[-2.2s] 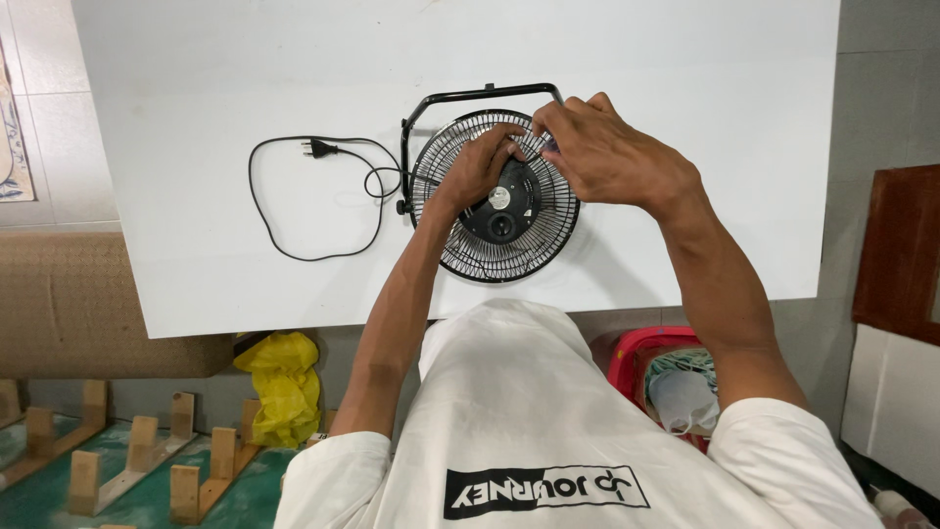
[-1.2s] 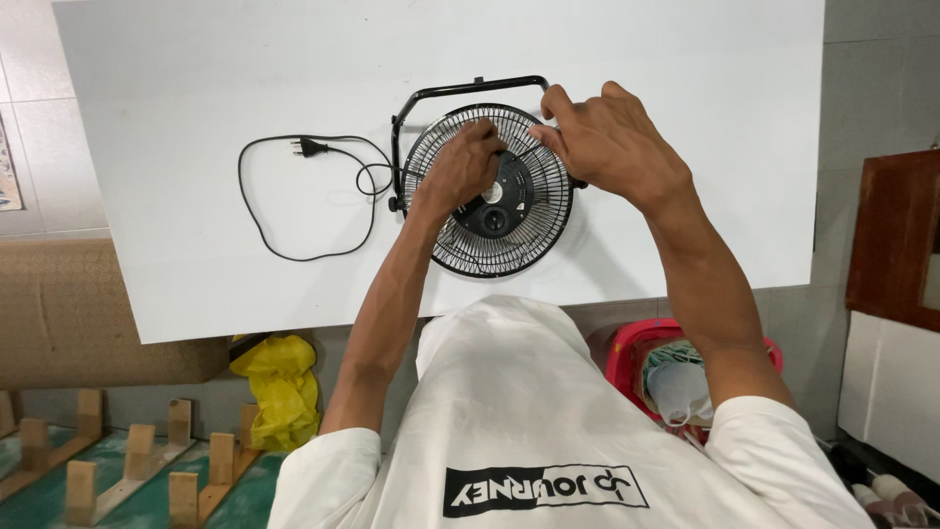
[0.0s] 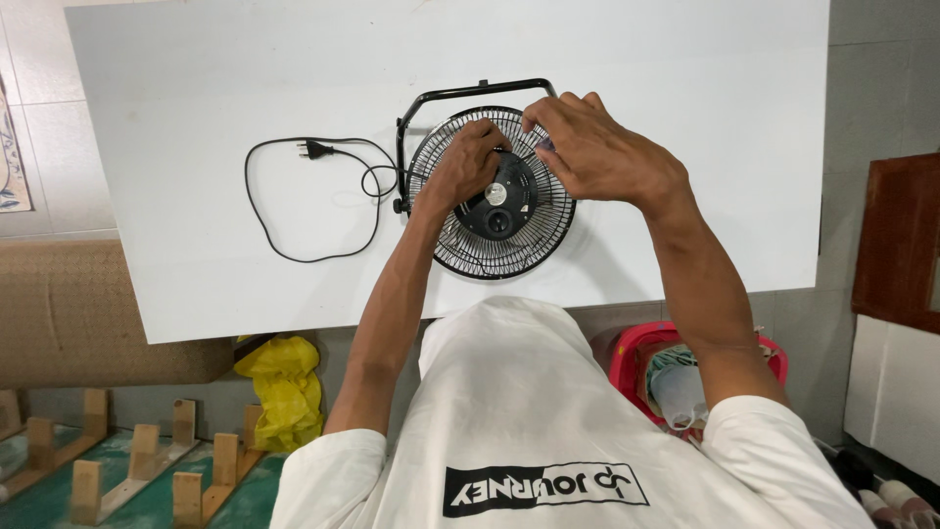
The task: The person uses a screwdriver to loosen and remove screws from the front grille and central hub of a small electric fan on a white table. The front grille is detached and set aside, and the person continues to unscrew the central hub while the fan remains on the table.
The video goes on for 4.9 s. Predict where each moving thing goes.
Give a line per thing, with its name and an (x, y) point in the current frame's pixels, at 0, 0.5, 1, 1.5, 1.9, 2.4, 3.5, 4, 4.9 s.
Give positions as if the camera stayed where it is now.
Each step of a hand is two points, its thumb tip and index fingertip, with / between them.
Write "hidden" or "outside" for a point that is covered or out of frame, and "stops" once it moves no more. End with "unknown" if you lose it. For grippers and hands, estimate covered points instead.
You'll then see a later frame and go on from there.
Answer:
right hand: (537, 154)/(535, 130) (538, 139)/(541, 126) (530, 142)/(546, 121) (546, 148)/(552, 131) (529, 142)/(552, 126) (550, 152)/(554, 135) (530, 143)/(554, 124) (550, 144)/(553, 112) (553, 154)/(544, 124)

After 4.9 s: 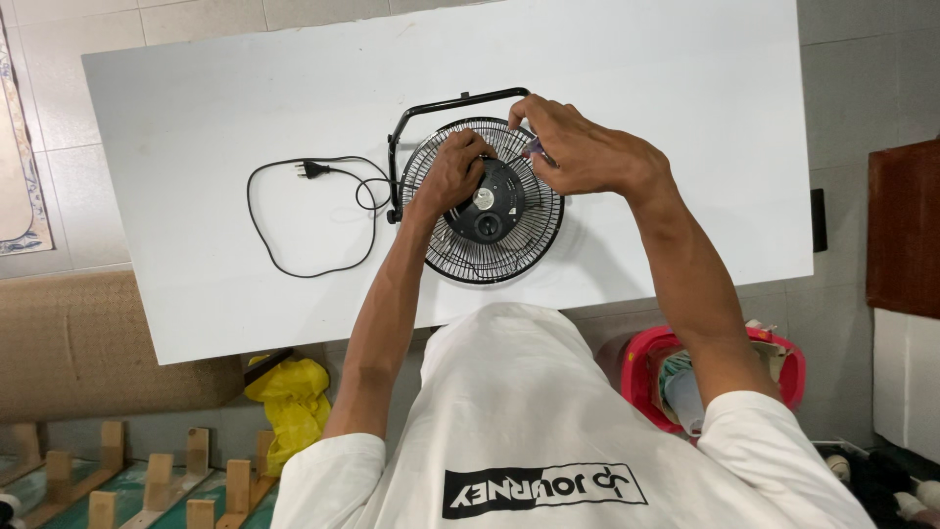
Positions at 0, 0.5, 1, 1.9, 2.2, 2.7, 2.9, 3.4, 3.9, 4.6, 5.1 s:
right hand: (529, 156)/(519, 129) (526, 142)/(532, 120) (513, 136)/(534, 121) (518, 143)/(526, 120) (524, 157)/(524, 129) (530, 142)/(537, 122) (537, 150)/(539, 124) (525, 142)/(536, 118) (516, 144)/(536, 124) (523, 148)/(531, 123) (527, 143)/(534, 116)

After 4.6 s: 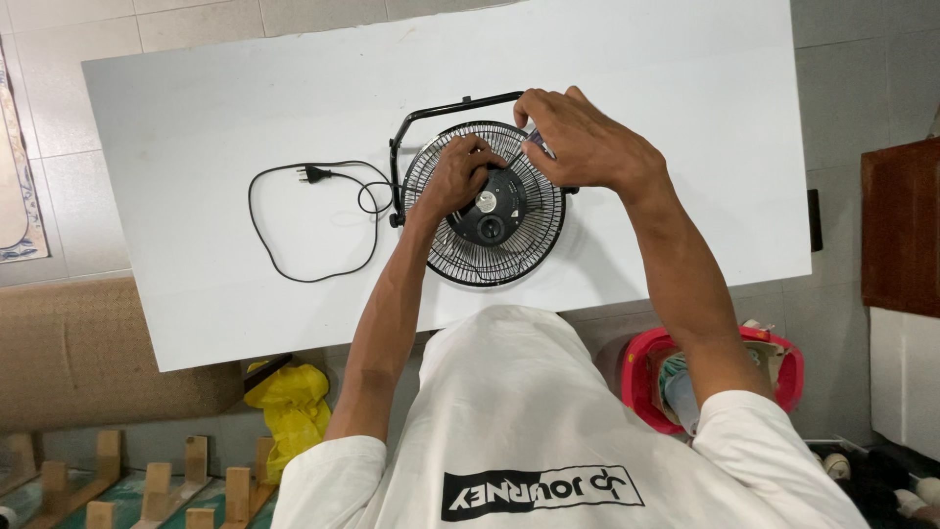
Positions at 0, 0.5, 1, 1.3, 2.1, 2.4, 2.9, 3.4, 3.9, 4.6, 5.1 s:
left hand: (483, 169)/(500, 166) (482, 170)/(500, 167) (482, 170)/(500, 167) (482, 171)/(500, 166) (481, 170)/(499, 167) (481, 171)/(500, 166) (482, 172)/(501, 166) (479, 136)/(491, 131) (466, 132)/(492, 131) (469, 136)/(498, 139) (476, 136)/(499, 141)
right hand: (522, 150)/(529, 126) (526, 145)/(532, 119) (516, 135)/(537, 118) (525, 141)/(534, 115) (524, 148)/(528, 120) (505, 141)/(526, 118) (529, 150)/(534, 122) (528, 138)/(536, 111) (529, 127)/(542, 108) (535, 133)/(546, 107) (523, 137)/(538, 117)

